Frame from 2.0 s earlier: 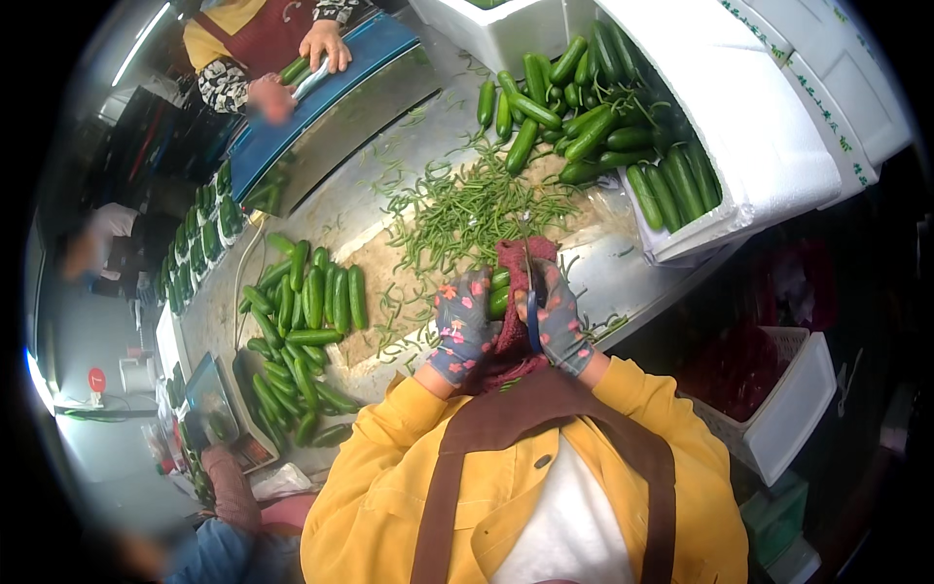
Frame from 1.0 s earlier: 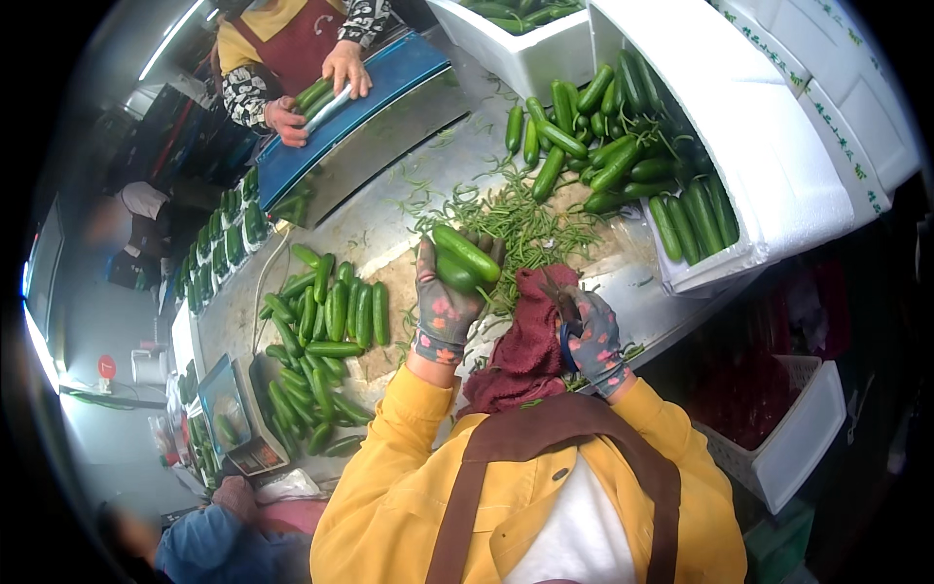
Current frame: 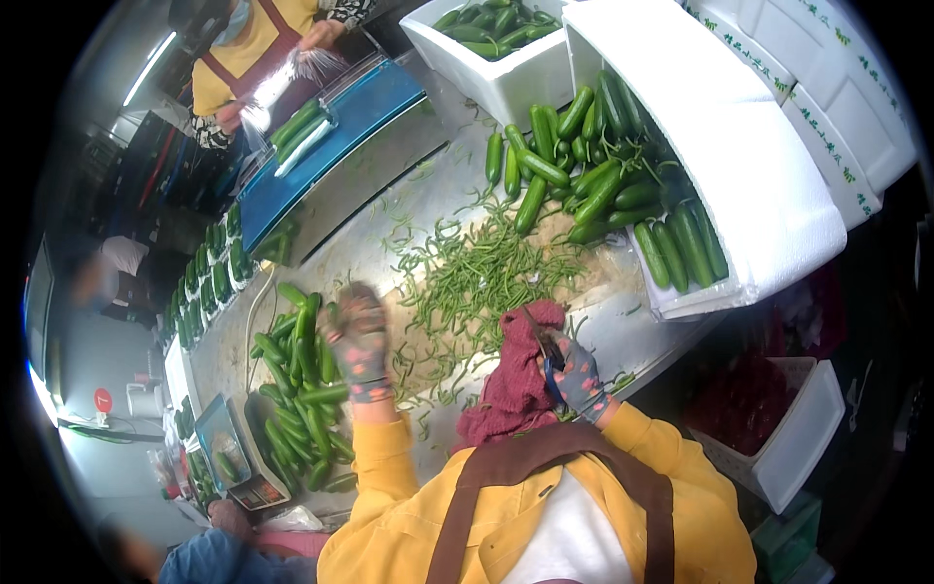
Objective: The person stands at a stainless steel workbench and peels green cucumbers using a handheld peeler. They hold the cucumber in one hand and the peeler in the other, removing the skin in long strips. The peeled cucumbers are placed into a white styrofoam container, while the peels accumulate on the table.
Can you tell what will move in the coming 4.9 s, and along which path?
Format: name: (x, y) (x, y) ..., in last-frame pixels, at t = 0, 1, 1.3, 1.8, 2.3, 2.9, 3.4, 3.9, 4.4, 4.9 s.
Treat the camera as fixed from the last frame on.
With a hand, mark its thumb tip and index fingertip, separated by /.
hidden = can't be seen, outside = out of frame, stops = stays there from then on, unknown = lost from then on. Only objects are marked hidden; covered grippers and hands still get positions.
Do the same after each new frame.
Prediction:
blue-handled scissors: (547, 359) (559, 359) (556, 351) (544, 371) (540, 356) (515, 368) (524, 360) (530, 350) (581, 333) (558, 337)
pair of green cucumbers: (536, 188) (516, 199) (512, 277) (459, 306) (489, 329) (483, 333) (498, 337) (501, 339) (487, 349) (509, 368)
left hand: (319, 313)/(350, 282) (506, 223)/(503, 189) (499, 299)/(507, 262) (446, 293)/(469, 286) (471, 312)/(497, 303) (468, 317)/(497, 307) (481, 321)/(511, 310) (491, 326)/(514, 314) (498, 370)/(488, 335) (517, 389)/(503, 352)
right hand: (543, 367)/(552, 342) (560, 364)/(553, 339) (549, 353)/(562, 322) (544, 377)/(548, 348) (548, 362)/(547, 339) (514, 378)/(514, 347) (525, 369)/(529, 334) (522, 365)/(528, 334) (590, 335)/(562, 321) (558, 327)/(552, 312)

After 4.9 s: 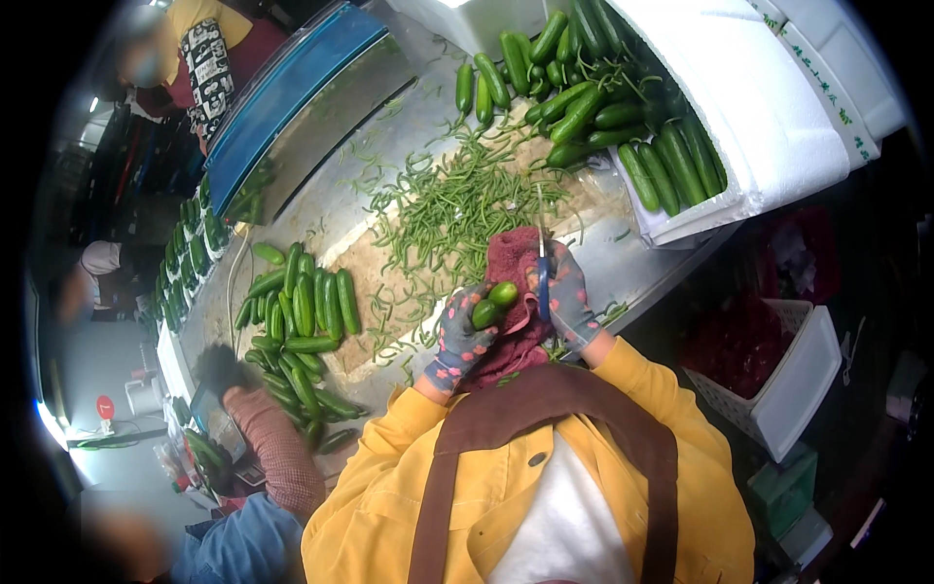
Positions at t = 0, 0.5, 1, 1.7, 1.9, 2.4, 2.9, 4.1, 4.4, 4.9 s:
blue-handled scissors: (543, 266) (538, 267) (552, 273) (547, 287) (552, 290) (555, 299) (553, 300) (576, 250) (547, 270) (547, 266)
dark red cloth: (517, 310) (520, 311) (522, 306) (511, 304) (508, 306) (513, 294) (513, 301) (512, 306) (516, 289) (519, 295)
pair of green cucumbers: (493, 304) (498, 303) (496, 304) (300, 282) (294, 309) stops
bunch of three green cucumbers: (480, 89) (480, 89) (480, 89) (480, 89) (480, 89) (482, 80) (494, 109) (477, 283) (511, 315) (491, 307)
left hand: (502, 325)/(485, 285) (499, 325)/(494, 287) (501, 324)/(492, 286) (316, 281)/(285, 259) (443, 195)/(434, 162) (496, 96)/(465, 68) (490, 128)/(473, 91) (488, 315)/(466, 255) (518, 343)/(506, 279) (507, 326)/(487, 289)
right hand: (542, 254)/(534, 240) (530, 272)/(534, 243) (546, 274)/(546, 250) (542, 289)/(539, 264) (566, 282)/(546, 288) (551, 293)/(543, 286) (540, 300)/(542, 292) (576, 257)/(552, 249) (547, 271)/(529, 245) (559, 253)/(538, 241)

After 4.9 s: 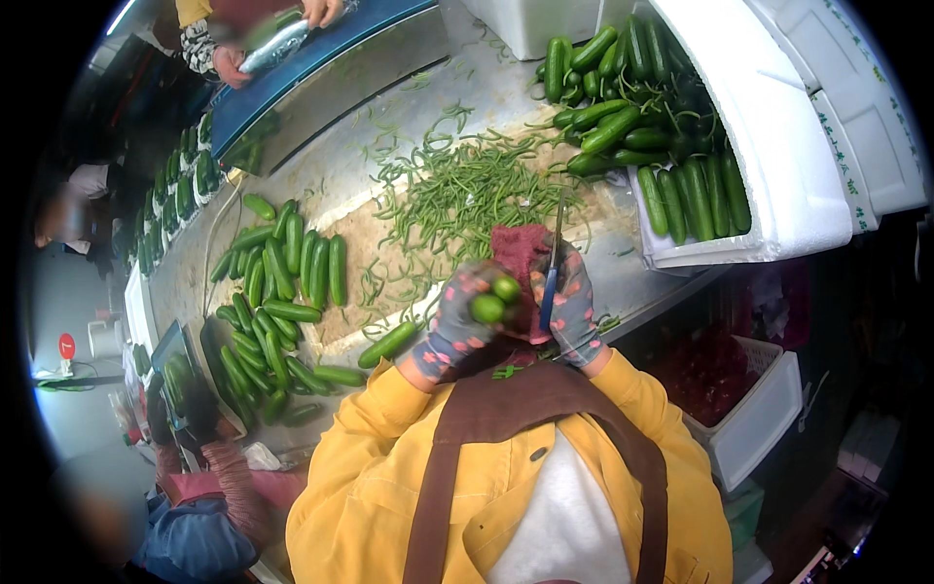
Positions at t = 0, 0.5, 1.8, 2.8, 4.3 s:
blue-handled scissors: (553, 269) (540, 294) (527, 278) (525, 284) (559, 303)
dark red cloth: (521, 292) (497, 309) stops
bunch of three green cucumbers: (498, 299) (444, 235) (478, 232) (466, 215) (272, 181)
single green cucumber: (610, 130) (610, 130) (610, 130) (610, 130) (549, 141)
left hand: (507, 321)/(496, 280) (393, 213)/(429, 205) (432, 212)/(461, 206) (418, 202)/(452, 193) (513, 176)/(508, 140)
right hand: (568, 258)/(548, 242) (532, 299)/(546, 262) (523, 293)/(534, 254) (525, 293)/(532, 263) (579, 284)/(547, 285)

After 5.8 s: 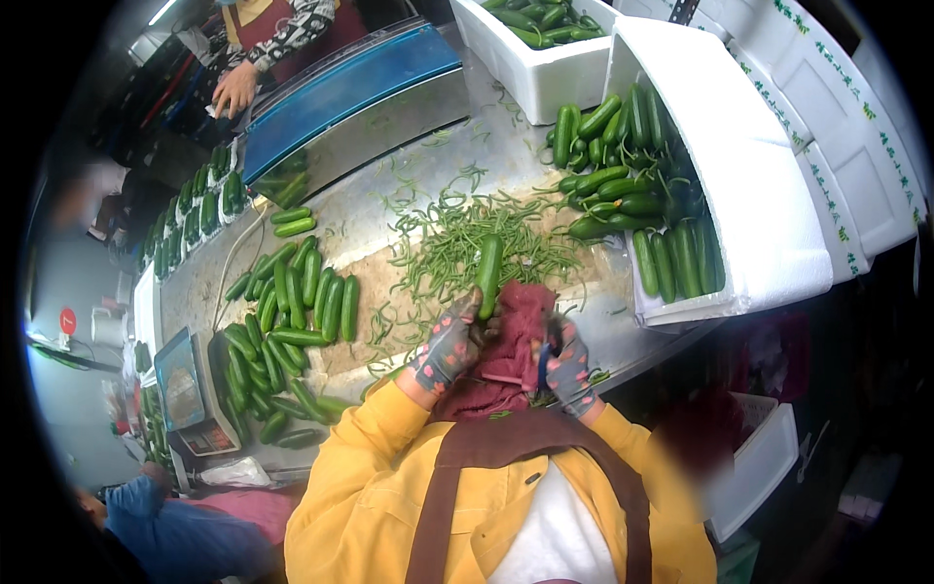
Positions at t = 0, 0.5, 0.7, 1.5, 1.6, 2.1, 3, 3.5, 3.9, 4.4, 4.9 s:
blue-handled scissors: (547, 339) (561, 314) (551, 346) (554, 349) (556, 350) (556, 350) (555, 349) (551, 346) (554, 322) (520, 341) (527, 331)
single green cucumber: (489, 276) (462, 319) (471, 313) (372, 169) stops
pair of green cucumbers: hidden hidden hidden (604, 225) (612, 212) (589, 211) (492, 258) (467, 264) (489, 329) (465, 349) (503, 362)
pair of green cucumbers: hidden hidden hidden hidden hidden (590, 230) (489, 290) (479, 296) stops
left hand: (474, 289)/(493, 295) (434, 332)/(451, 334) (432, 327)/(455, 327) (541, 256)/(544, 205) (582, 241)/(601, 188) (543, 246)/(555, 202) (480, 279)/(480, 234) (461, 293)/(451, 230) (483, 356)/(471, 294) (488, 362)/(463, 310) (506, 376)/(510, 343)
right hand: (537, 348)/(541, 323) (547, 324)/(560, 296) (553, 328)/(536, 336) (563, 340)/(545, 329) (569, 337)/(546, 330) (573, 333)/(547, 332) (567, 337)/(546, 335) (567, 334)/(542, 333) (555, 319)/(530, 307) (525, 355)/(530, 323) (520, 340)/(534, 309)

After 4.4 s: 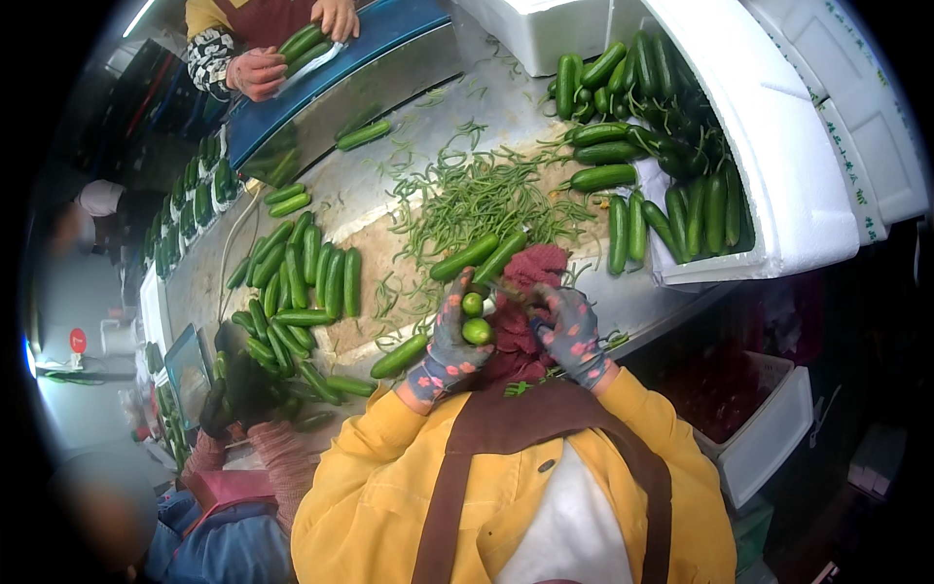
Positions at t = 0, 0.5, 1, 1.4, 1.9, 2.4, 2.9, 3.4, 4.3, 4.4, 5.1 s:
blue-handled scissors: (533, 305) (539, 294) (569, 308) (555, 304) (564, 309) (572, 310) (561, 309) (546, 305) (557, 288) (555, 287) (547, 300)
dark red cloth: (518, 327) (531, 320) (537, 315) (514, 328) (514, 328) (514, 328) (514, 328) (515, 327) (511, 320) stops
pair of green cucumbers: (474, 318) (516, 329) (515, 320) (437, 253) (492, 256) (346, 257) hidden hidden hidden hidden hidden
pair of green cucumbers: (482, 258) (482, 258) (482, 258) (482, 258) (482, 258) (482, 258) (497, 253) (514, 287) (473, 275) (459, 259) (483, 256)
left hand: (500, 329)/(469, 276) (520, 343)/(522, 308) (520, 333)/(520, 294) (414, 239)/(434, 215) (463, 234)/(500, 227) (321, 262)/(346, 241) (491, 286)/(480, 240) (510, 319)/(489, 253) (483, 272)/(474, 231) (460, 258)/(458, 221) (440, 232)/(474, 228)
right hand: (539, 319)/(542, 285) (533, 305)/(546, 271) (551, 314)/(563, 281) (547, 311)/(557, 278) (556, 312)/(559, 285) (565, 315)/(566, 284) (562, 313)/(560, 286) (544, 317)/(553, 284) (553, 300)/(555, 271) (550, 301)/(557, 270) (541, 304)/(542, 280)

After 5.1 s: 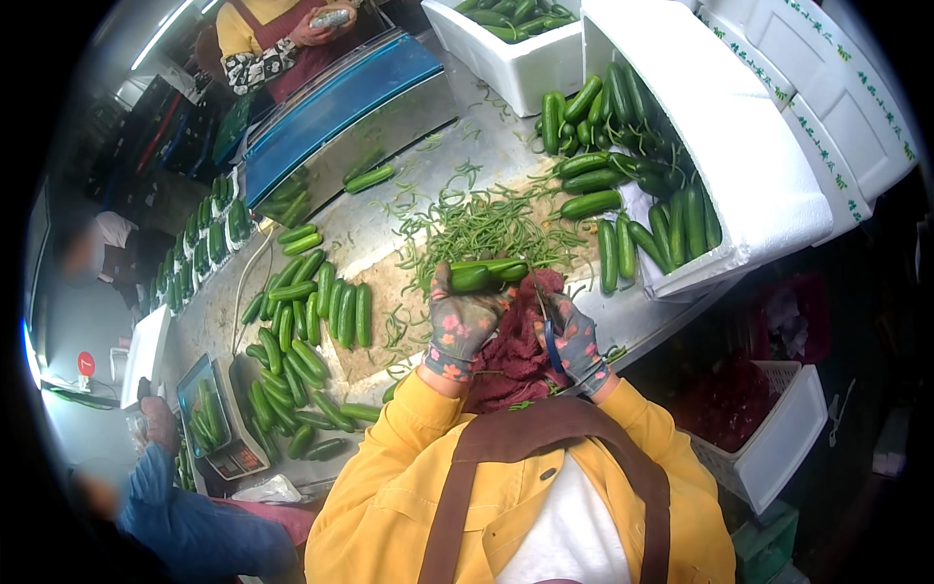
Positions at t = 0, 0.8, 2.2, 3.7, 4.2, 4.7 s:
blue-handled scissors: (547, 321) (541, 321) (563, 336) (558, 337) (541, 342) (534, 312)
pair of green cucumbers: (482, 274) (471, 256) hidden hidden hidden hidden
bunch of three green cucumbers: (590, 182) (590, 182) (593, 181) (592, 193) (489, 246) (514, 337)
left hand: (445, 261)/(475, 257) (447, 250)/(470, 237) (566, 183)/(566, 156) (572, 222)/(585, 166) (491, 288)/(470, 216) (502, 366)/(514, 305)
right hand: (541, 325)/(542, 303) (530, 335)/(539, 318) (571, 318)/(548, 314) (569, 318)/(546, 313) (535, 346)/(535, 318) (532, 323)/(536, 291)

